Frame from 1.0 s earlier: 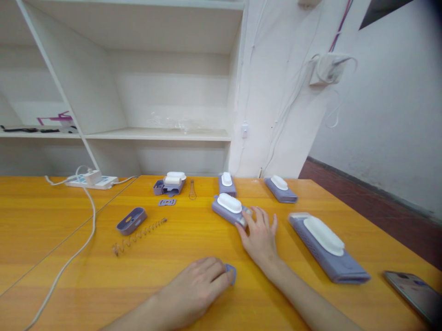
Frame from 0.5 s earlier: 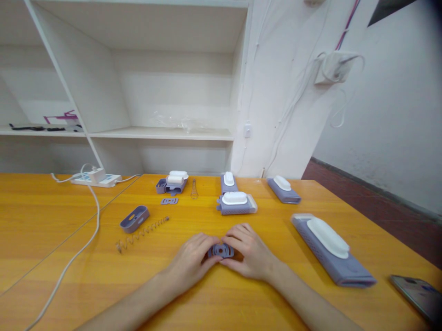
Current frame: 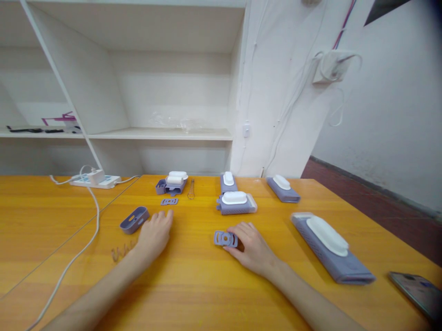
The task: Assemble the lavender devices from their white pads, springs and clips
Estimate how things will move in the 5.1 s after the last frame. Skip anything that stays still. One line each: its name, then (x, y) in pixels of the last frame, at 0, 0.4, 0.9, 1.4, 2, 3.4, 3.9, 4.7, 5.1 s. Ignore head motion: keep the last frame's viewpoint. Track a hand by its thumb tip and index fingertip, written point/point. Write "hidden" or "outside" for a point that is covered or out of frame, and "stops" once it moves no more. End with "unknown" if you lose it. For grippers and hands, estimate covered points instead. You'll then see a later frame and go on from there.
flat lavender slotted clip: (225, 239) (226, 246) (224, 246) (223, 226) (231, 226) (231, 230) (232, 231) (231, 231) (228, 231)
long metal coil spring: (130, 246) (223, 241) (254, 220) (254, 220) (263, 224) (265, 234) (257, 224) (257, 226) (253, 228)
left hand: (166, 222)/(171, 217) (229, 216)/(226, 205) (224, 244)/(218, 232) (225, 224)/(224, 218) (235, 227)/(229, 221) (232, 227)/(229, 218) stops
right hand: (227, 248)/(228, 236) (225, 261)/(225, 233) (240, 220)/(243, 223) (239, 221)/(240, 222) (241, 219)/(240, 220) (238, 223)/(240, 219) (236, 226)/(235, 219) (235, 226)/(235, 222) (233, 234)/(230, 224)

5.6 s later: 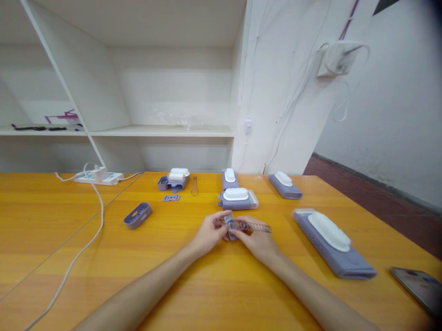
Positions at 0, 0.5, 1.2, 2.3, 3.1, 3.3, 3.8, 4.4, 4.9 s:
long metal coil spring: (252, 226) (250, 224) (229, 218) (212, 222) (234, 211) (227, 210) (230, 218) (227, 212) (229, 215)
right hand: (233, 229)/(232, 223) (233, 229)/(233, 222) (235, 222)/(237, 227) (236, 220)/(236, 227) (237, 225)/(239, 230) (237, 226)/(240, 231) (238, 228)/(239, 231) (236, 225)/(239, 229) (235, 224)/(236, 230)

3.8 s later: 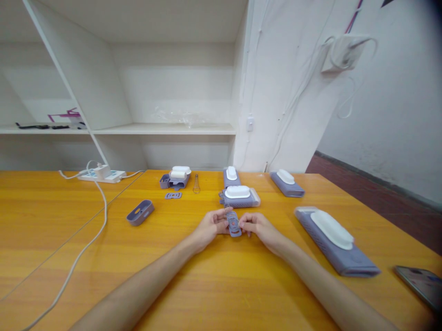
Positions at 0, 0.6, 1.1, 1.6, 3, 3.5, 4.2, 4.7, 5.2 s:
long metal coil spring: (231, 216) (229, 210) (230, 213) (233, 210) (239, 209) (243, 210) (240, 208) (242, 213) (239, 215)

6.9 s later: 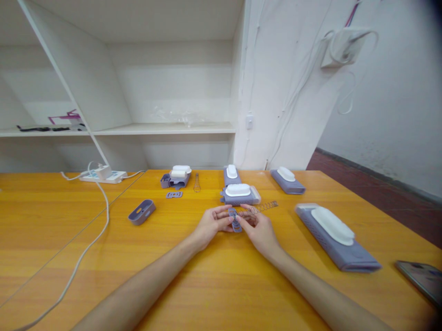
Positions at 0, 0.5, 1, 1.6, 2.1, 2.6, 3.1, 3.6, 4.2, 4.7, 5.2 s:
long metal coil spring: (258, 210) (257, 213) (253, 217) (253, 218) (253, 218) (251, 217) (250, 218) (249, 221) (236, 203) (233, 215) (235, 211)
right hand: (239, 217)/(240, 207) (237, 220)/(240, 208) (237, 221)/(236, 213) (237, 221)/(236, 215) (237, 221)/(237, 214) (236, 222)/(236, 215) (236, 222)/(235, 215) (236, 223)/(234, 214) (237, 217)/(237, 218) (236, 220)/(239, 224) (236, 219)/(238, 225)

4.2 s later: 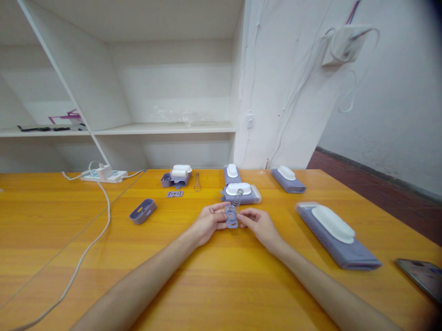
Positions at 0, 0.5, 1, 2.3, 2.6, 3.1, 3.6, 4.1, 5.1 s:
long metal coil spring: (236, 202) (234, 214) (236, 210) (247, 203) (227, 216) (233, 216) (238, 202) (244, 193) (233, 202)
left hand: (230, 215)/(230, 203) (231, 219)/(232, 206) (231, 219)/(232, 206) (230, 213)/(227, 207) (231, 212)/(225, 206) (229, 208)/(222, 206) (226, 206)/(222, 205) (197, 200)/(189, 192) (195, 199)/(190, 189)
right hand: (238, 216)/(238, 217) (236, 219)/(239, 223) (237, 217)/(239, 224) (234, 221)/(234, 210) (234, 226)/(234, 210) (234, 222)/(234, 212) (233, 220)/(233, 213) (235, 218)/(234, 211) (233, 222)/(236, 215)

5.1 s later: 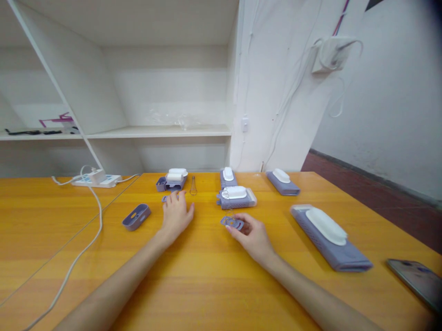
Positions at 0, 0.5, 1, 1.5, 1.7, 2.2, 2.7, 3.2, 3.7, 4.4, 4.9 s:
flat lavender slotted clip: (232, 222) (244, 221) (250, 228) (231, 177) (240, 187) (231, 193) (277, 220) (276, 242) (275, 240) (279, 230) (275, 230)
long metal coil spring: (229, 206) (220, 213) (224, 222) (227, 196) (228, 195) (233, 205) (251, 220) (249, 228) (251, 229) (256, 225) (253, 226)
hollow lavender oval cap: (137, 217) (145, 213) (189, 217) (217, 214) (224, 215) (227, 223) (218, 213) (219, 213) (224, 220) (227, 222) (228, 225)
left hand: (190, 203)/(185, 193) (150, 209)/(141, 209) (198, 225)/(199, 206) (224, 213)/(221, 209) (233, 225)/(231, 218) (235, 229)/(229, 209) (214, 205)/(224, 209) (217, 205)/(226, 210) (222, 209)/(232, 221) (226, 213)/(232, 214) (229, 219)/(234, 216)
right hand: (228, 226)/(231, 219) (244, 212)/(243, 218) (247, 208)/(245, 220) (260, 206)/(241, 206) (240, 214)/(235, 208) (243, 210)/(241, 215) (238, 217)/(237, 219) (232, 225)/(232, 221) (232, 221)/(232, 218) (234, 218)/(235, 220) (232, 222)/(231, 223)

